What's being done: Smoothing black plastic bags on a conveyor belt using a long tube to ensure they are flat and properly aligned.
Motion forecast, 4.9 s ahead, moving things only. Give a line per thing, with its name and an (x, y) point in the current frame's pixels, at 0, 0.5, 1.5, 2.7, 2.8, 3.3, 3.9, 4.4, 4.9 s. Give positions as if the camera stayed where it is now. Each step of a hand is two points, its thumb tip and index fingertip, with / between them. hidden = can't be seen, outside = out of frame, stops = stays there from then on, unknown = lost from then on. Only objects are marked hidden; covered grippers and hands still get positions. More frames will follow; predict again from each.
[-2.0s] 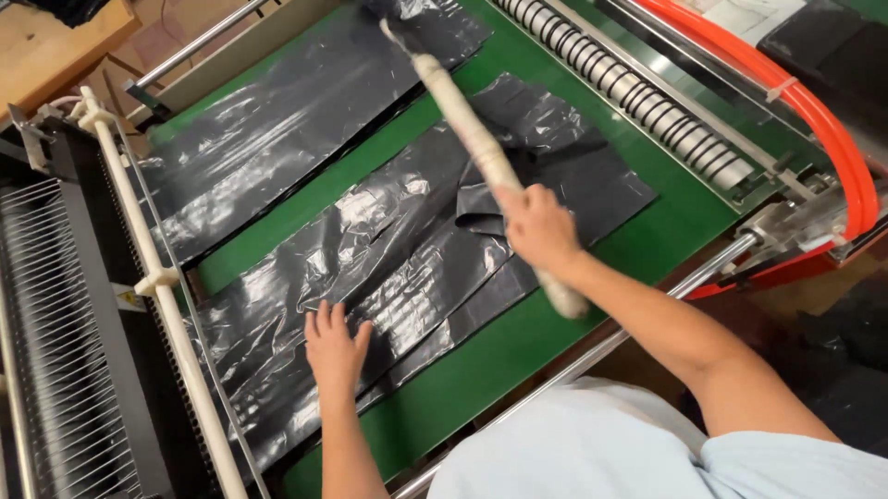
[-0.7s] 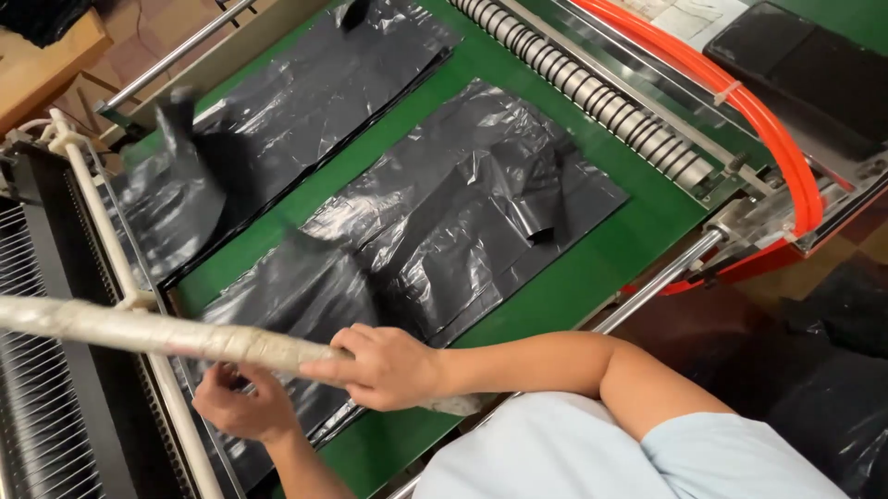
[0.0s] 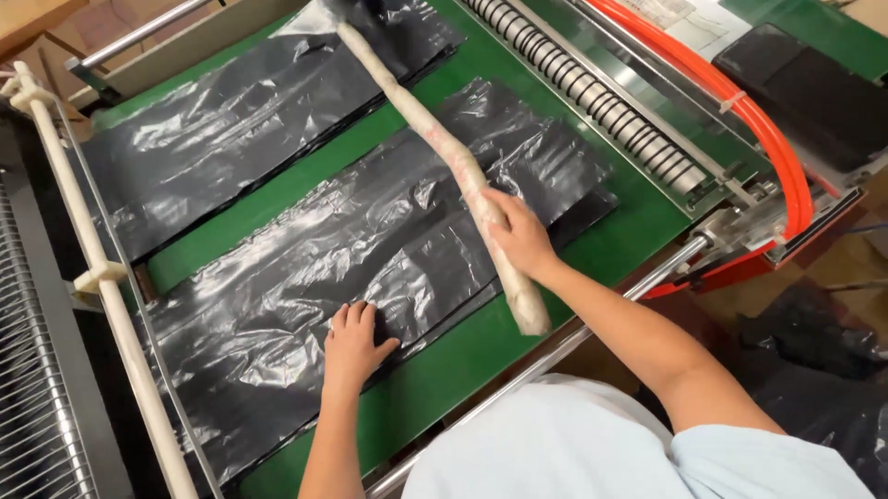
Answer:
long white wrapped tube: (455, 164) (427, 165) (476, 150) (216, 304) (279, 243) (473, 135) (381, 173) (225, 323) (478, 145)
left hand: (393, 345)/(373, 310) (372, 322)/(349, 296) (359, 334)/(331, 308) (436, 355)/(417, 358) (439, 355)/(419, 356) (404, 349)/(395, 326) (410, 348)/(399, 344) (450, 368)/(422, 374) (400, 350)/(384, 327)
right hand: (492, 227)/(482, 191) (470, 238)/(458, 209) (508, 217)/(498, 185) (355, 348)/(322, 335) (386, 298)/(373, 283) (496, 203)/(492, 174) (436, 247)/(426, 221) (381, 351)/(354, 337) (493, 205)/(490, 177)

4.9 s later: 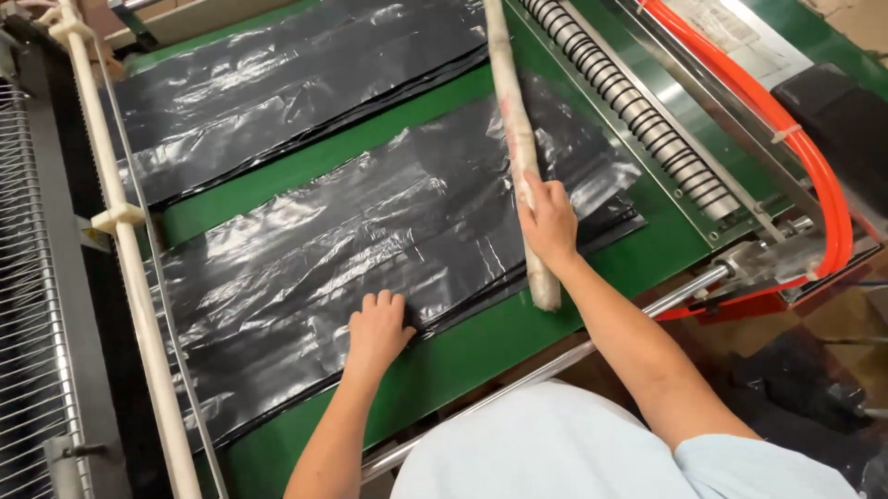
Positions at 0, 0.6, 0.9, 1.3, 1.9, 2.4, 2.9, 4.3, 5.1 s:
long white wrapped tube: (519, 141) (464, 146) (250, 248) (327, 183) (486, 143) (378, 159) (265, 228) (353, 216) (261, 241)
left hand: (408, 334)/(396, 309) (382, 304)/(371, 312) (269, 293)/(261, 282) (308, 276)/(289, 272) (380, 314)/(359, 286) (323, 281)/(297, 261) (287, 281)/(256, 276) (299, 294)/(286, 283) (291, 289)/(265, 273)
right hand: (524, 203)/(526, 176) (490, 223)/(489, 190) (411, 327)/(389, 298) (424, 269)/(420, 237) (503, 211)/(503, 178) (447, 254)/(436, 223) (409, 307)/(383, 284) (425, 292)/(414, 261) (398, 324)/(378, 297)

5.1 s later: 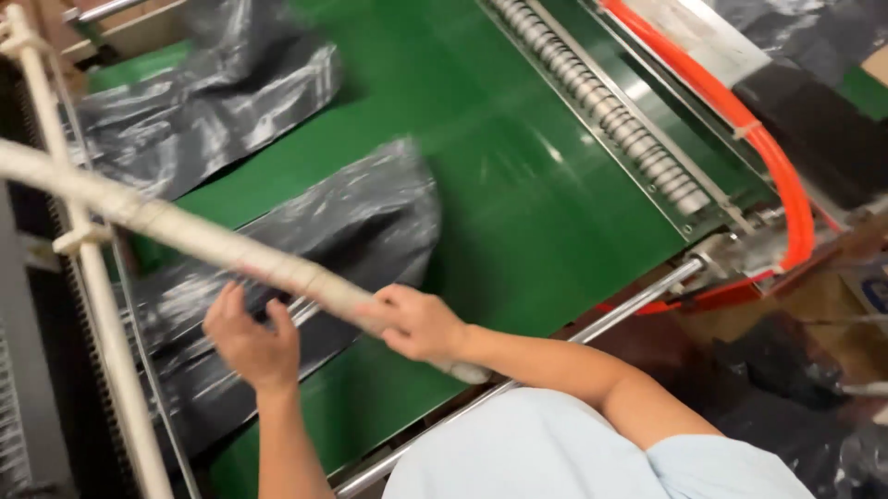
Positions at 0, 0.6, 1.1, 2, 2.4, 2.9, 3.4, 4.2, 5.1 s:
long white wrapped tube: (236, 256) (487, 149) (474, 151) (213, 308) (306, 206) (464, 167) (227, 219) (436, 165) (216, 273)
left hand: (270, 303)/(241, 289) (399, 334)/(401, 315) (390, 336)/(391, 329) (215, 346)/(190, 330) (281, 291)/(255, 292) (349, 318)/(326, 300) (247, 303)/(220, 291) (307, 308)/(285, 291) (209, 317)/(183, 303)
right hand: (382, 333)/(360, 307) (507, 212)/(503, 185) (501, 221)/(496, 187) (343, 365)/(309, 344) (398, 291)/(381, 264) (481, 231)/(480, 197) (386, 321)/(361, 290) (473, 236)/(479, 217) (382, 338)/(353, 307)

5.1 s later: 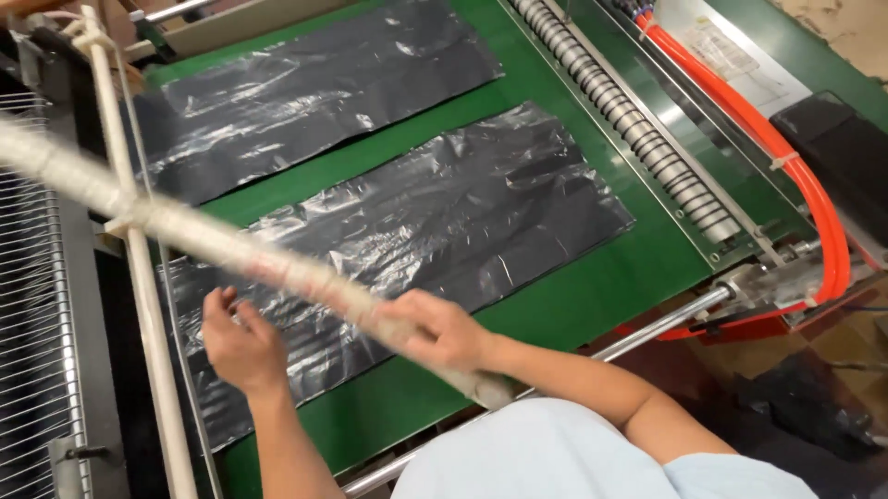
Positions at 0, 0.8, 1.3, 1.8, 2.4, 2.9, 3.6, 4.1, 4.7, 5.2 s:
long white wrapped tube: (257, 263) (450, 186) (487, 171) (242, 326) (440, 187) (497, 185) (239, 316) (462, 185) (482, 184) (272, 247)
left hand: (243, 305)/(220, 290) (347, 309)/(325, 287) (371, 319)/(353, 294) (160, 347)/(171, 339) (323, 296)/(305, 291) (369, 320)/(353, 313) (186, 333)/(199, 337) (332, 302)/(313, 291) (410, 333)/(403, 319) (413, 341)/(405, 337)
right hand: (404, 339)/(379, 307) (480, 253)/(486, 229) (505, 247)/(507, 213) (384, 376)/(345, 351) (478, 258)/(477, 233) (508, 243)/(510, 208) (379, 372)/(348, 348) (490, 254)/(491, 226) (497, 247)/(500, 208) (380, 332)/(352, 300)

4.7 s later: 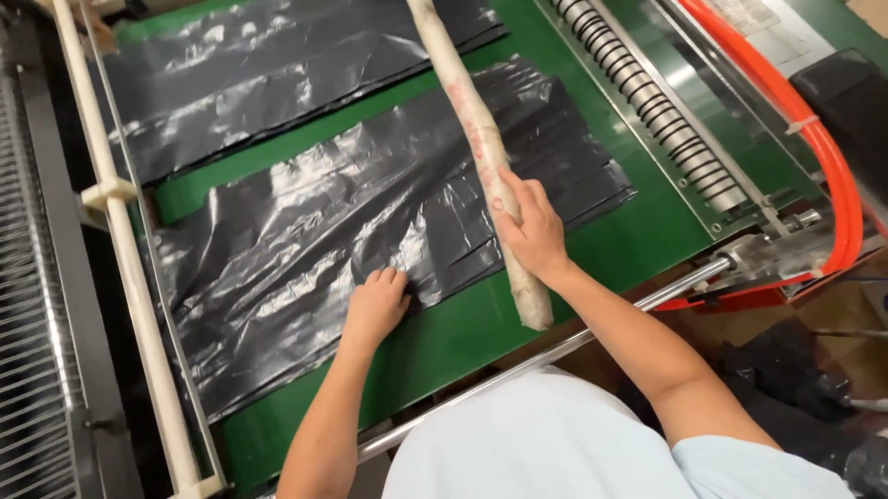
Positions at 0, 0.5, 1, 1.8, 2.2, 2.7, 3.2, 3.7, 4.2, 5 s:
long white wrapped tube: (481, 146) (261, 211) (379, 164) (479, 108) (304, 194) (374, 162) (482, 128) (445, 146) (236, 255) (492, 131)
left hand: (407, 302)/(400, 288) (411, 310)/(402, 306) (441, 321)/(421, 318) (408, 306)/(392, 291) (292, 276)/(255, 256) (320, 262)/(289, 254) (366, 277)/(346, 277) (334, 263)/(307, 251) (236, 279)/(219, 272) (359, 298)/(332, 271)
right hand: (496, 213)/(500, 171) (376, 300)/(347, 267) (439, 235)/(438, 212) (499, 168)/(501, 141) (399, 278)/(376, 246) (438, 234)/(434, 209) (501, 188)/(503, 162) (470, 205)/(465, 169) (391, 316)/(362, 288) (509, 199)/(509, 158)

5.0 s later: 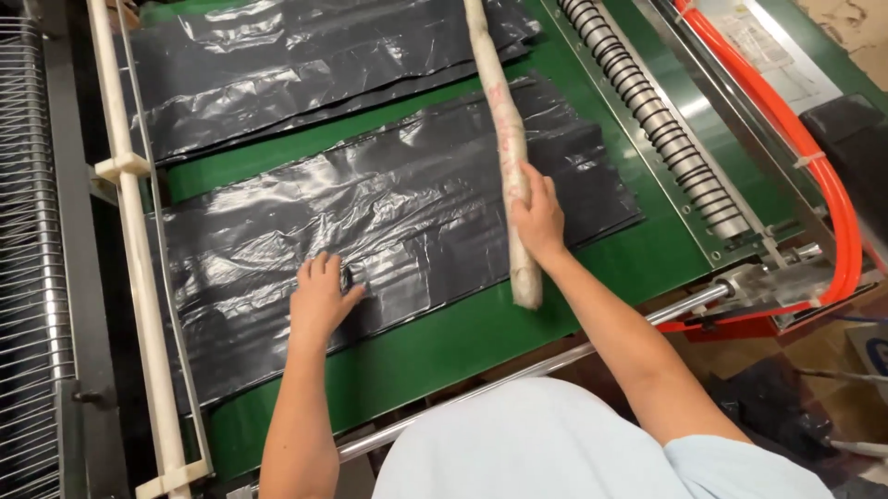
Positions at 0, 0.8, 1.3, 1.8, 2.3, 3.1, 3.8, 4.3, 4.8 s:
long white wrapped tube: (508, 139) (251, 219) (527, 139) (506, 145) (281, 193) (421, 132) (402, 172) (355, 229) (272, 220)
left hand: (361, 290)/(337, 262) (268, 256)/(239, 245) (390, 300)/(370, 265) (402, 300)/(400, 294) (438, 317)/(431, 302) (452, 299)/(447, 279) (372, 331)/(372, 314) (353, 336)/(355, 320) unknown
right hand: (518, 206)/(521, 166) (386, 305)/(367, 270) (532, 204)/(538, 173) (516, 199)/(519, 154) (386, 290)/(363, 250) (470, 241)/(468, 206) (460, 262)/(450, 230) (422, 296)/(406, 262) (380, 293)/(366, 269)

